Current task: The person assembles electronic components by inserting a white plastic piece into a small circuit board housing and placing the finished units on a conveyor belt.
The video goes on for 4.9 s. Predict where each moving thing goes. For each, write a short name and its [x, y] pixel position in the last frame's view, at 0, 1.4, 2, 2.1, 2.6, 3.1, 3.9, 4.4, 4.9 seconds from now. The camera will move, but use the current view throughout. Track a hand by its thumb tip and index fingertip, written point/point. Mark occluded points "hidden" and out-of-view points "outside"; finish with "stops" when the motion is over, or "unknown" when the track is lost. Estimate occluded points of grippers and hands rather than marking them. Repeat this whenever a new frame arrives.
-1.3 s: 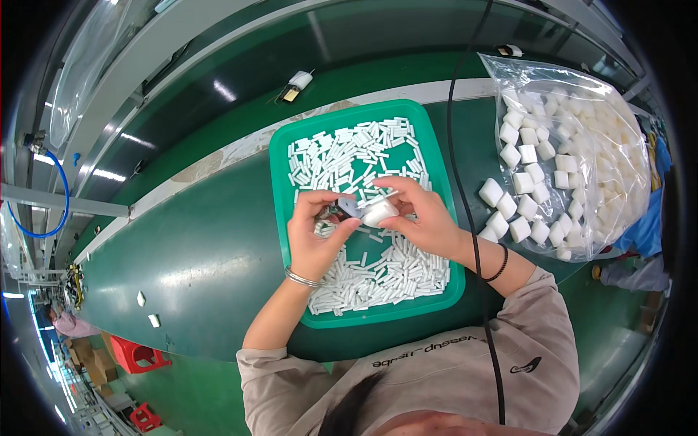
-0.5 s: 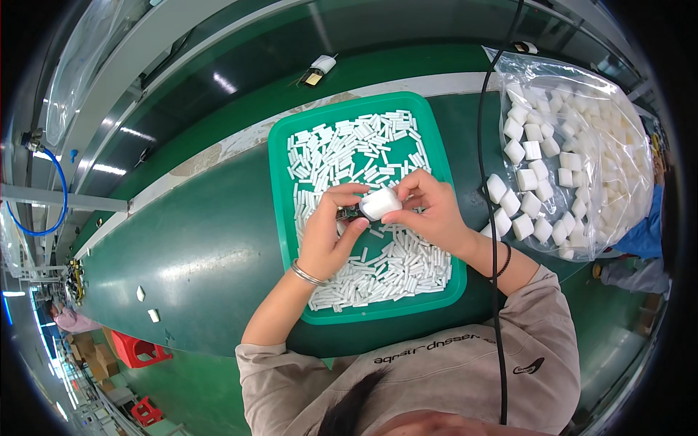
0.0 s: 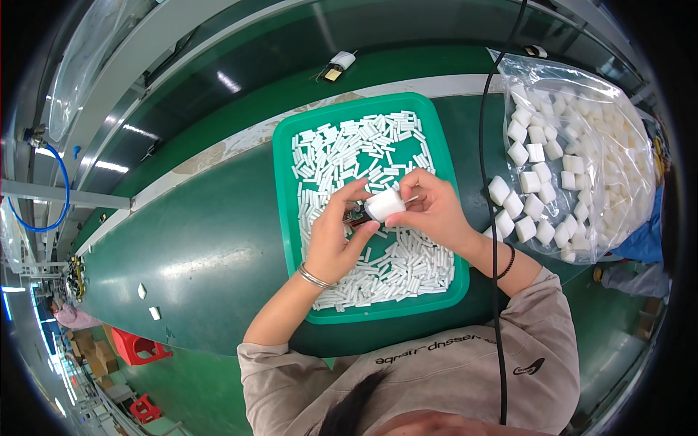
black circuit board module: [358, 215] [205, 130] [214, 115] stops
white foam block: [385, 205] [203, 114] [216, 101] stops
black circuit board module: [150, 149] [150, 149] [176, 112] [170, 104] [305, 133] [332, 186] [334, 194] [358, 212] [347, 218]
small white tube: hidden hidden hidden [369, 259] hidden hidden [382, 195] [389, 206] [377, 221]
left hand: [374, 219]/[362, 179] [203, 124]/[198, 122] [185, 132]/[176, 132] [172, 129]/[162, 122] [253, 132]/[278, 122] [324, 182]/[329, 157] [344, 199]/[339, 169] [380, 229]/[368, 187] [372, 225]/[361, 209]
right hand: [391, 217]/[408, 195] [383, 251]/[370, 230] [393, 260]/[380, 248] [394, 261]/[383, 253] [386, 256]/[383, 249] [383, 243]/[385, 231] [402, 197]/[396, 187] [398, 204]/[399, 195] [394, 225]/[391, 214]

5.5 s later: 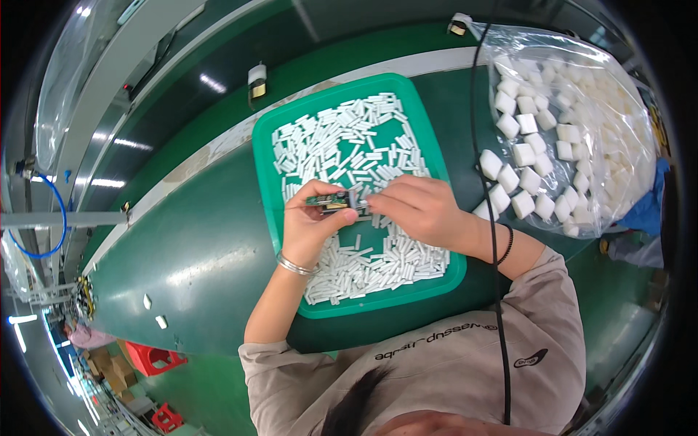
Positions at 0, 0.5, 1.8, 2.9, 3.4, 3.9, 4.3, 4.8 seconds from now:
black circuit board module: [334, 202] [336, 195] [317, 192] [335, 204] [321, 205] [316, 203] [195, 132] [179, 99]
small white tube: [363, 205] [361, 196] [351, 182] hidden hidden hidden hidden hidden
white foam block: [491, 165] hidden [369, 179] [363, 196] [354, 192] [348, 193] [205, 116] [190, 94]
black circuit board module: [125, 206] [125, 206] [125, 206] [125, 206] [125, 206] [125, 206] [125, 206] [166, 158]
left hand: [356, 212]/[340, 189] [343, 200]/[333, 182] [341, 200]/[320, 183] [357, 213]/[345, 192] [356, 210]/[339, 191] [353, 205]/[343, 182] [204, 126]/[203, 123] [181, 161]/[169, 159]
right hand: [382, 211]/[379, 196] [483, 168]/[480, 144] [385, 183]/[381, 138] [375, 210]/[393, 179] [376, 200]/[371, 171] [372, 199]/[369, 174] [370, 211]/[362, 196] [371, 219]/[365, 203]

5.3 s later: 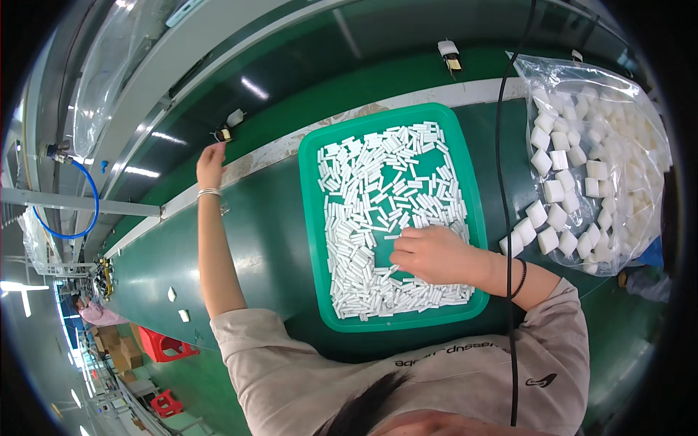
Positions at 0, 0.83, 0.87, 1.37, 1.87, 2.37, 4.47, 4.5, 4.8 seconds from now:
black circuit board module: [222, 135] [235, 121] [231, 119] [346, 218] [345, 214] [373, 239] [353, 221] [351, 221] [350, 213]
small white tube: hidden hidden hidden [398, 224] [394, 228] [400, 227] [383, 203] stops
white foam block: hidden hidden hidden hidden hidden hidden [425, 173] [416, 181] [406, 201]
left hand: [221, 142]/[223, 139] [240, 135]/[227, 126] [241, 128]/[227, 122] [345, 204]/[349, 185] [354, 208]/[359, 191] [405, 238]/[395, 216] [375, 216]/[357, 198] stops
right hand: [410, 266]/[410, 259] [404, 275]/[399, 264] [400, 271]/[395, 261] [406, 228]/[402, 215] [408, 232]/[403, 221] [414, 223]/[411, 214] [434, 179]/[426, 155] [420, 190]/[410, 169] [411, 210]/[404, 186]

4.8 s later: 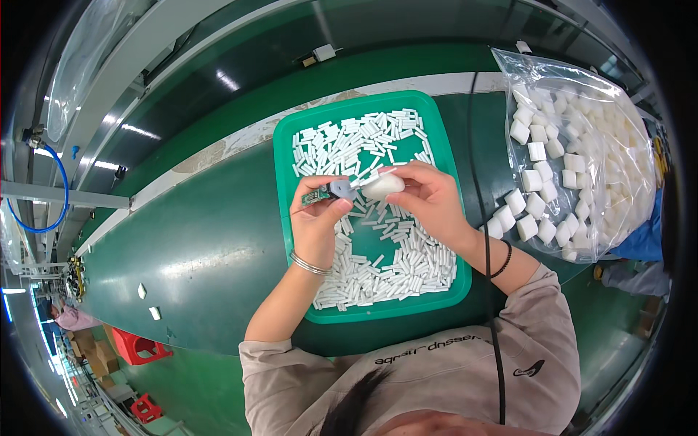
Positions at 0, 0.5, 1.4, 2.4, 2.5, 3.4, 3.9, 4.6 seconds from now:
black circuit board module: [329, 192] [345, 201] [344, 206] [193, 136] stops
white foam block: [383, 186] [382, 195] [376, 201] [198, 121] stops
clear plastic bag of foam blocks: [581, 155] [581, 155] [581, 155] [581, 155] [581, 155] [595, 150] stops
left hand: [349, 199]/[331, 175] [369, 212]/[355, 188] [372, 210]/[365, 183] [178, 149]/[170, 151] [185, 148]/[181, 143] [195, 148]/[196, 143] stops
right hand: [391, 192]/[384, 168] [392, 201]/[397, 168] [395, 206]/[400, 191] [411, 201]/[409, 179] [442, 192]/[443, 164] [574, 161]/[581, 161] [590, 158]/[600, 151] [571, 143]/[569, 141]

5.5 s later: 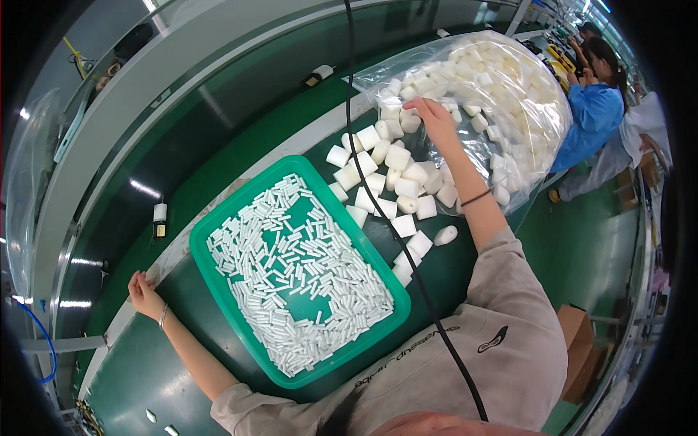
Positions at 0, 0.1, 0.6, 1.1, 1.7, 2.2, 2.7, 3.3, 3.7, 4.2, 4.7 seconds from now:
pile of white foam blocks: [390, 169] [392, 166] [390, 171] [385, 198] [390, 190] [380, 195] stops
black circuit board module: [106, 266] [106, 266] [106, 266] [106, 266] [106, 266] [96, 262] [92, 256] [240, 297] [233, 291] [236, 293] [262, 289]
left hand: [139, 272]/[138, 268] [139, 272]/[139, 268] [140, 272]/[139, 269] [142, 270]/[143, 266] [139, 275]/[134, 272] [135, 238]/[111, 234] [119, 238]/[112, 240] [246, 281]/[237, 261] [249, 280]/[235, 265] [260, 280]/[242, 268] [280, 282]/[260, 266]
right hand: [415, 99]/[409, 98] [407, 96]/[405, 91] [396, 110]/[379, 112] [366, 142]/[344, 143] [352, 218]/[327, 185] [335, 305]/[320, 304] [341, 324]/[330, 317] [302, 264]/[299, 262] [305, 261]/[299, 257] [305, 254]/[301, 249] [308, 262]/[302, 258]

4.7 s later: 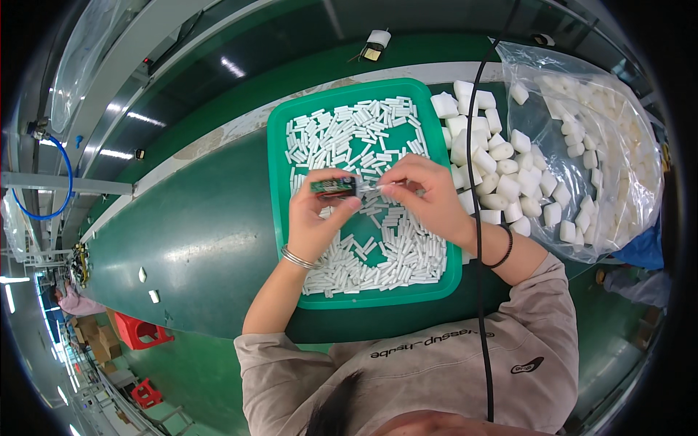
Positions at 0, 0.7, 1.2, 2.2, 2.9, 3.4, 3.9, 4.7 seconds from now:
black circuit board module: [337, 187] [347, 197] [329, 185] [329, 196] [342, 197] [346, 200] [353, 211] [245, 119]
white foam block: hidden hidden hidden [379, 197] [386, 194] [389, 197] [391, 202] [261, 103]
left hand: [350, 194]/[338, 168] [366, 209]/[355, 184] [348, 189]/[337, 168] [355, 205]/[340, 177] [364, 206]/[351, 183] [367, 208]/[356, 184] [377, 219]/[366, 194] [254, 113]/[249, 110]
right hand: [390, 187]/[386, 181] [399, 212]/[389, 203] [450, 154]/[461, 123] [390, 203]/[383, 177] [395, 205]/[396, 175] [392, 213]/[402, 186] [393, 216]/[410, 192] [383, 216]/[377, 186]

